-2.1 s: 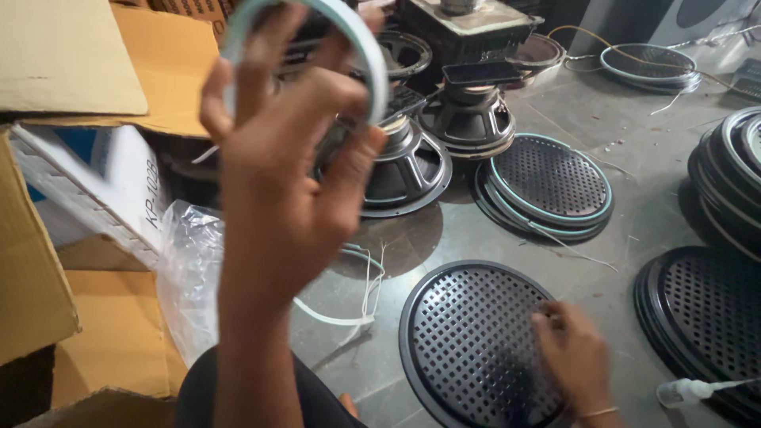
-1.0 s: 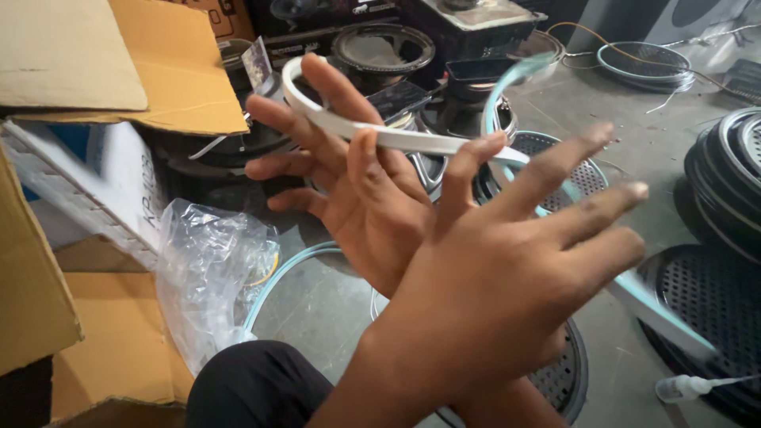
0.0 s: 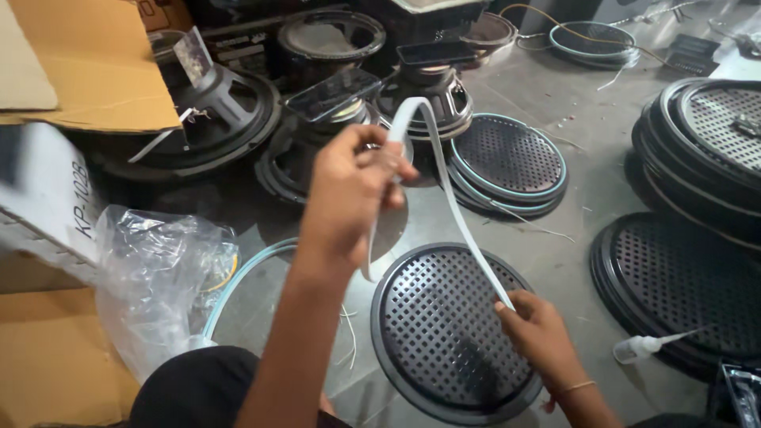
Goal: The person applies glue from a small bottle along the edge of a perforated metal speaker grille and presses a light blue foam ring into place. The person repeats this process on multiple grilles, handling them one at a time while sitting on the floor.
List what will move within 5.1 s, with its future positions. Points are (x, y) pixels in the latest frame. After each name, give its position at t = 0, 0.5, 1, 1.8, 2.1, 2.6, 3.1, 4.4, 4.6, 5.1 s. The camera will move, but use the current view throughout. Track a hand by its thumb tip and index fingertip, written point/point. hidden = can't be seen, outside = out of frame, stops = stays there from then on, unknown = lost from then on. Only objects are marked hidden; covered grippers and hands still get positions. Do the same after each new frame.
light blue ring strip with white wire: (434, 178) (496, 249) (463, 321) stops
left hand: (400, 140)/(397, 136) (531, 270)/(512, 214) (413, 299)/(401, 282) (383, 302)/(395, 267) (381, 331)/(389, 264) (392, 355)/(401, 279) (434, 378)/(431, 374) (454, 390)/(459, 389) (458, 393)/(463, 394) (421, 310)/(424, 305)
right hand: (499, 307)/(494, 309) (430, 325)/(431, 307) (538, 348)/(532, 357) (537, 358)/(543, 334) (532, 362)/(543, 329) (514, 382)/(520, 334) (481, 409)/(475, 398) (554, 353)/(555, 345) (540, 362)/(549, 344) (555, 346)/(566, 343)

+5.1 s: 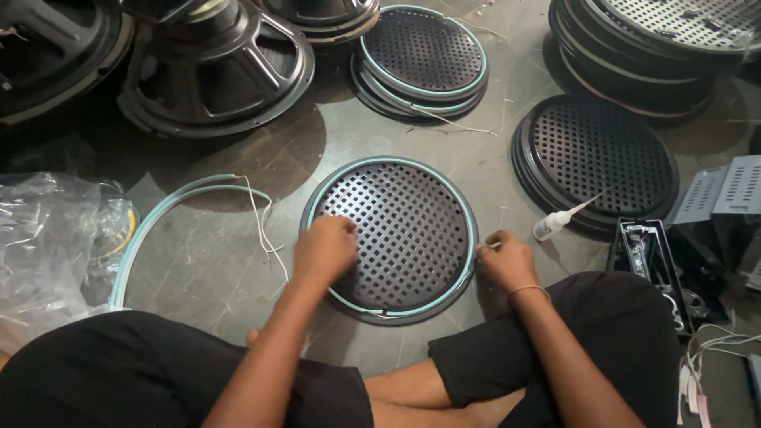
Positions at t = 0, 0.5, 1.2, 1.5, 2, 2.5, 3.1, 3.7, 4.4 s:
round black perforated speaker grille: (389, 240) (390, 243) (384, 252) (381, 249) (381, 251) (396, 241) (401, 228) (402, 232) (396, 242)
left hand: (347, 236)/(350, 231) (302, 228)/(295, 240) (289, 222)/(288, 225) (304, 246)/(293, 233) (315, 231)/(282, 231) (321, 208)/(302, 223) (298, 208)/(300, 242) (315, 200)/(307, 218) (295, 206)/(288, 232)
right hand: (481, 246)/(491, 242) (486, 221)/(479, 226) (486, 230)/(486, 251) (465, 247)/(488, 233) (461, 250)/(478, 265) (493, 228)/(489, 239) (536, 213)/(515, 224) (528, 218)/(509, 236) (526, 216)/(510, 233)

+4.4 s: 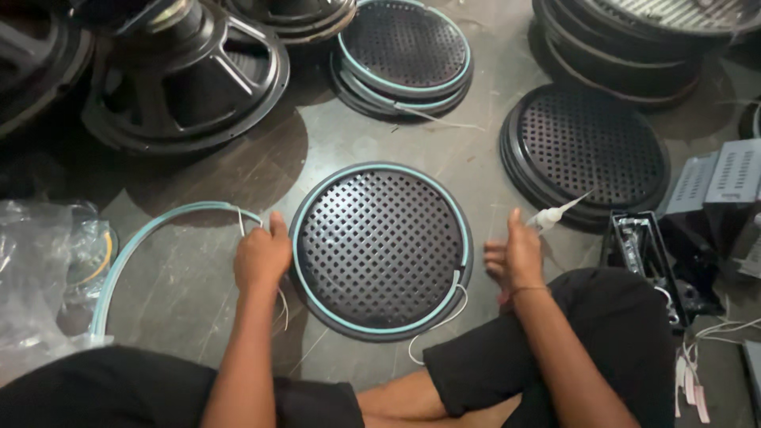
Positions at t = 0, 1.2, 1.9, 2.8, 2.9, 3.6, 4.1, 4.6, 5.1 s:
light blue ring strip with white wire: (380, 248) (381, 263) (381, 280) (380, 268) (386, 264) (390, 271) (386, 254) stops
round black perforated speaker grille: (380, 251) (381, 265) (381, 283) (380, 271) (386, 266) (391, 273) (386, 256) stops
left hand: (278, 212)/(273, 239) (281, 218)/(272, 242) (304, 217)/(286, 239) (299, 212)/(284, 234) (293, 220)/(280, 242) (297, 203)/(297, 228) (294, 208)/(288, 232) (282, 216)/(284, 219) (297, 175)/(298, 145)
right hand: (516, 211)/(502, 228) (506, 218)/(489, 238) (494, 222)/(483, 243) (498, 219)/(489, 232) (513, 217)/(500, 225) (499, 222)/(494, 236) (501, 213)/(494, 224) (498, 219)/(496, 231) (497, 225)/(493, 236)

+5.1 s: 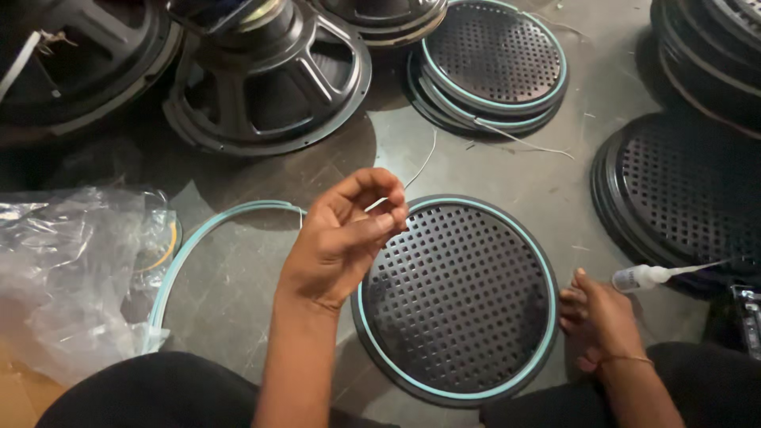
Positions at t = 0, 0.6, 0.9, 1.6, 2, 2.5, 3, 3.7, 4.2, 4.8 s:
left hand: (386, 221)/(388, 185) (394, 210)/(389, 183) (394, 203)/(396, 181) (440, 226)/(448, 200) (416, 226)/(424, 208) (475, 223)/(461, 197) (493, 226)/(474, 198) (527, 242)/(480, 234) (526, 248)/(489, 248) (525, 247)/(488, 236)
right hand: (579, 272)/(571, 283) (573, 278)/(562, 292) (575, 272)/(566, 288) (579, 270)/(569, 281) (579, 268)/(570, 279) (577, 269)/(570, 281) (581, 256)/(570, 251) (549, 259)/(546, 249) (548, 264)/(541, 255) (550, 264)/(546, 260)

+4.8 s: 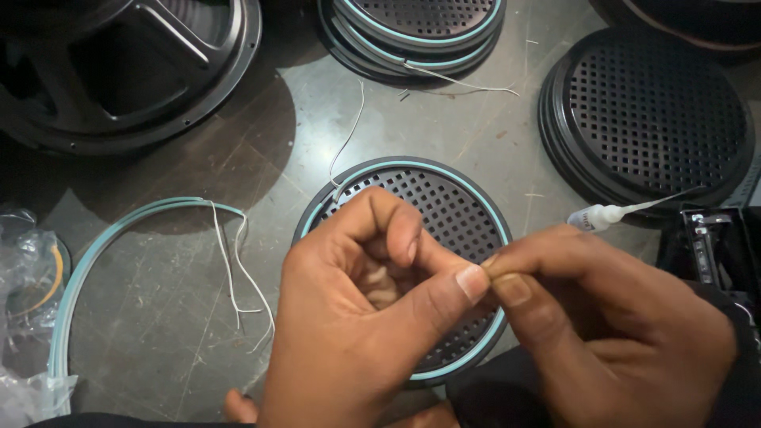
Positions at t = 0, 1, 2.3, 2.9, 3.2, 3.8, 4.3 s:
left hand: (467, 270)/(417, 253) (478, 312)/(425, 270) (470, 312)/(430, 272) (452, 296)/(412, 261) (435, 275)/(399, 249) (407, 270)/(386, 252) (406, 267)/(387, 256)
right hand: (506, 272)/(502, 266) (504, 296)/(487, 276) (501, 305)/(484, 284) (485, 282)/(476, 263) (456, 275)/(437, 263) (422, 273)/(409, 269) (414, 267)/(403, 266)

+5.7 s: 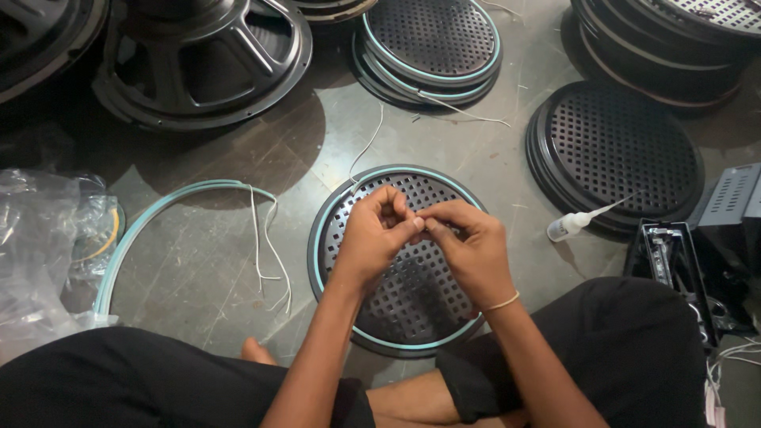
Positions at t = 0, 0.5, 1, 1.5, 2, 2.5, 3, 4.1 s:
light blue ring strip with white wire: (403, 258) (403, 258) (403, 258) (403, 258) (403, 258) (409, 260) (420, 247) (400, 271)
round black perforated speaker grille: (403, 260) (403, 260) (403, 260) (403, 260) (403, 260) (409, 263) (420, 250) (400, 274)
left hand: (421, 221)/(405, 213) (426, 216)/(408, 212) (430, 218)/(414, 205) (429, 219)/(413, 209) (328, 184)/(332, 188) (314, 223)/(315, 221) (315, 232)/(315, 234) (320, 207)/(325, 201)
right hand: (430, 223)/(420, 218) (431, 220)/(423, 213) (437, 215)/(430, 208) (437, 215)/(430, 209) (512, 208)/(508, 211) (501, 239)/(498, 253) (513, 217)/(513, 209) (488, 235)/(506, 255)

